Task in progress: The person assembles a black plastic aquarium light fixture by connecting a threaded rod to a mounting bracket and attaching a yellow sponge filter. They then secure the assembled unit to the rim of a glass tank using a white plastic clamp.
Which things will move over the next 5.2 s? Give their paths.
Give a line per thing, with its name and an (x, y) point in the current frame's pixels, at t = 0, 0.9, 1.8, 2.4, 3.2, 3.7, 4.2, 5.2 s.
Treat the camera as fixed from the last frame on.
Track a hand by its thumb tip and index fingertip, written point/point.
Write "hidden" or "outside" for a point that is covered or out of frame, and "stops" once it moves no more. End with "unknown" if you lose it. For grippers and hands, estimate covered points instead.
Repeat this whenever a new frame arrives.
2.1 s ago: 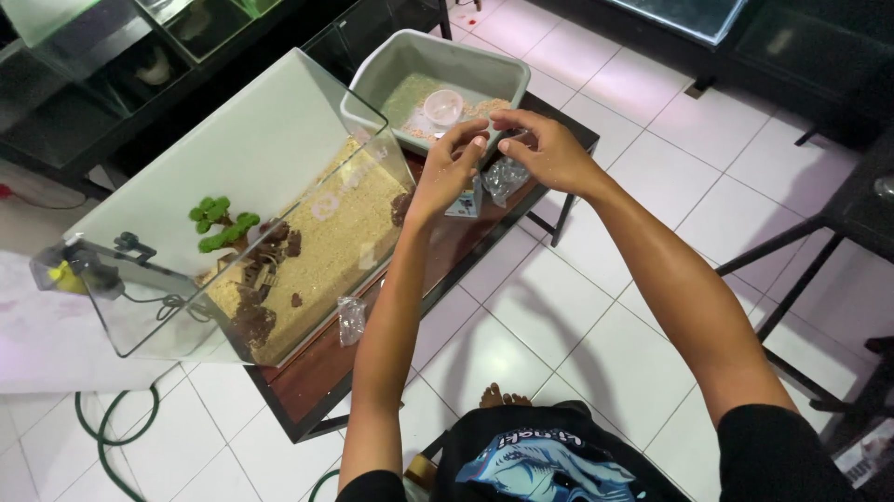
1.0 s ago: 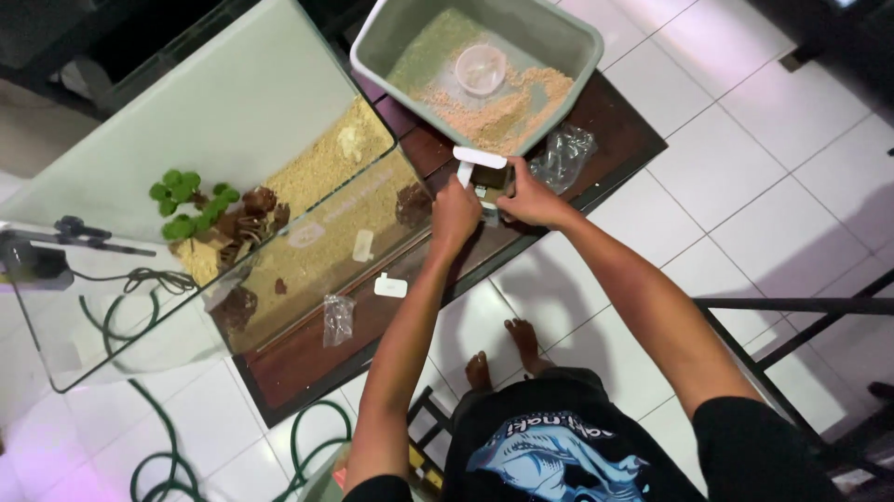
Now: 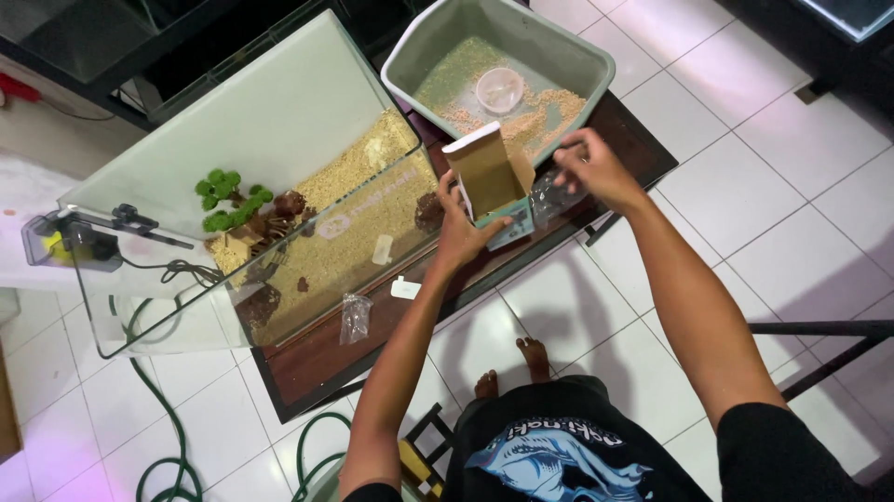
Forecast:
small cardboard product box: (494, 192) (477, 193) (479, 203) (380, 287) (246, 431) (289, 364) (320, 322) (381, 301)
larger crumpled clear plastic bag: (555, 195) (530, 192) (468, 238) (342, 348) outside (213, 458) hidden hidden
small clear plastic bag: (355, 318) (355, 318) (355, 318) (355, 318) (317, 328) (281, 337) (333, 323) (392, 305)
left hand: (512, 221)/(451, 168) (495, 229)/(449, 175) (499, 245)/(461, 193) (409, 313)/(357, 278) (293, 436)/(229, 442) (329, 382)/(269, 360) (359, 343)/(300, 317) (396, 332)/(349, 286)
right hand: (554, 152)/(561, 141) (537, 207)/(535, 194) (501, 237)/(479, 202) (369, 274)/(356, 276) (370, 335)/(363, 327) (295, 329)/(284, 329) (343, 277)/(336, 283) (405, 329)/(399, 263)

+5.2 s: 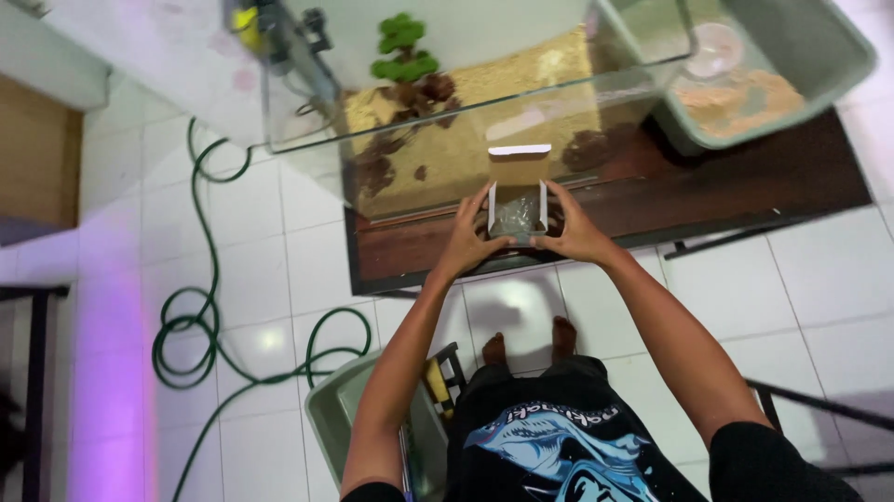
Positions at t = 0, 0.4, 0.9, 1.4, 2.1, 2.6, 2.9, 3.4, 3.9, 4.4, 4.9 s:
small cardboard product box: (518, 205) (650, 196) (754, 188) (772, 184) (750, 181) (755, 183) (759, 187) (759, 194) (800, 167) (825, 161) (817, 156)
small clear plastic bag: (518, 215) (652, 207) hidden hidden hidden hidden hidden hidden hidden hidden hidden
left hand: (515, 242)/(488, 179) (629, 228)/(634, 174) (742, 198)/(759, 181) (775, 211)/(770, 168) (750, 208)/(752, 139) (762, 212)/(769, 143) (756, 215)/(777, 153) (756, 226)/(768, 158) (787, 194)/(810, 156) (802, 201)/(837, 154) (679, 148)/(691, 132)
right hand: (524, 242)/(541, 178) (652, 241)/(694, 184) (745, 222)/(781, 195) (802, 199)/(852, 182) (748, 193)/(743, 177) (752, 199)/(757, 178) (762, 199)/(765, 180) (762, 216)/(760, 195) (795, 190)/(808, 167) (823, 183)/(832, 160) (694, 138)/(702, 122)

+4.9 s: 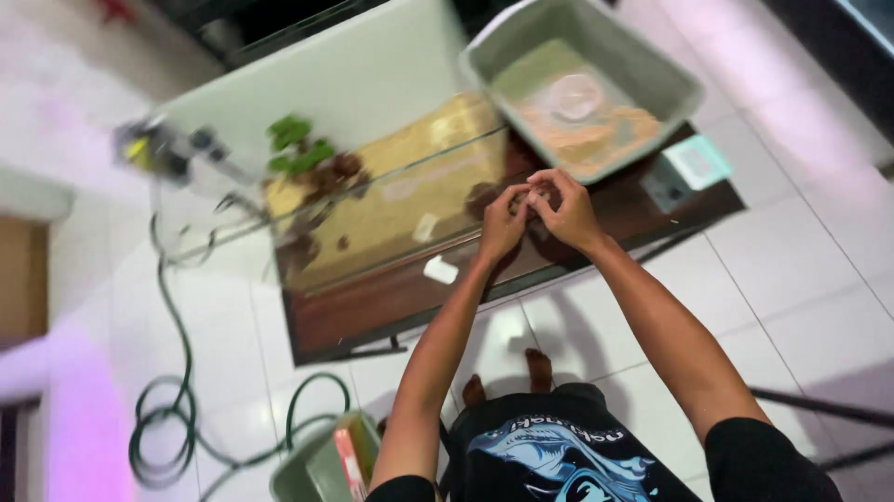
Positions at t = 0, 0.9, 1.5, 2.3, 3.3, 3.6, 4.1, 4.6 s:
white plastic clamp piece: (441, 271) (409, 277) (378, 284) (185, 290) outside outside (13, 161) (10, 159)
left hand: (528, 199)/(535, 184) (432, 285)/(405, 270) (408, 287)/(377, 267) (248, 270)/(161, 242) (68, 176)/(11, 125) (90, 173)/(46, 120) (98, 170)/(81, 132) (94, 168)/(81, 129)
right hand: (529, 193)/(530, 179) (430, 267)/(419, 255) (395, 271)/(387, 263) (251, 268)/(213, 220) (73, 174)/(40, 128) (83, 174)/(66, 133) (87, 173)/(80, 142) (94, 171)/(87, 145)

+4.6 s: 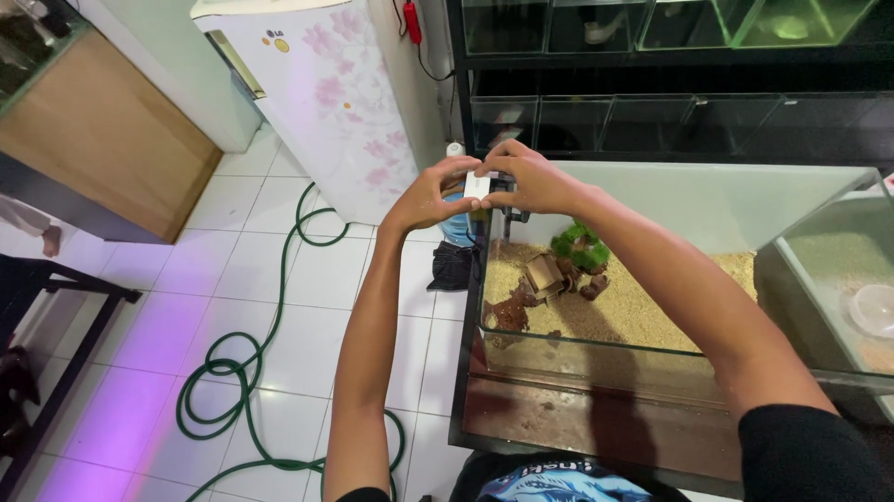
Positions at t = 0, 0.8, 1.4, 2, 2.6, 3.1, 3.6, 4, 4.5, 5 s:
left hand: (485, 204)/(484, 161) (482, 208)/(483, 166) (490, 212)/(476, 165) (489, 212)/(478, 187) (490, 210)/(479, 183) (477, 181)/(473, 174) (476, 177)/(473, 169) (480, 171)/(474, 166) (479, 170)/(468, 160) (486, 198)/(475, 164)
right hand: (479, 205)/(479, 176) (487, 215)/(488, 185) (490, 223)/(484, 178) (499, 212)/(486, 188) (500, 207)/(488, 178) (495, 178)/(494, 175) (491, 175)/(492, 170) (493, 172)/(494, 166) (510, 175)/(496, 159) (547, 235)/(553, 237)

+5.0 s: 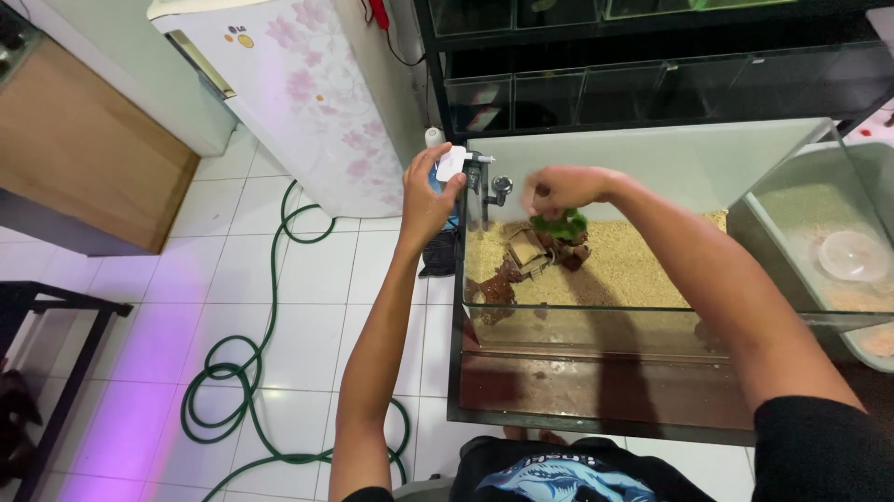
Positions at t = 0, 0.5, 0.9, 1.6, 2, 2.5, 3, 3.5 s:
left hand: (464, 179)/(450, 146) (471, 179)/(453, 158) (477, 180)/(455, 154) (599, 194)/(597, 165) (674, 311)/(674, 276) (670, 373)/(673, 348) outside/(394, 492) outside
right hand: (528, 211)/(535, 213) (531, 216)/(520, 166) (537, 212)/(535, 209) (639, 198)/(626, 178) (731, 305)/(722, 272) (726, 371)/(716, 338) (450, 460)/(428, 445) outside

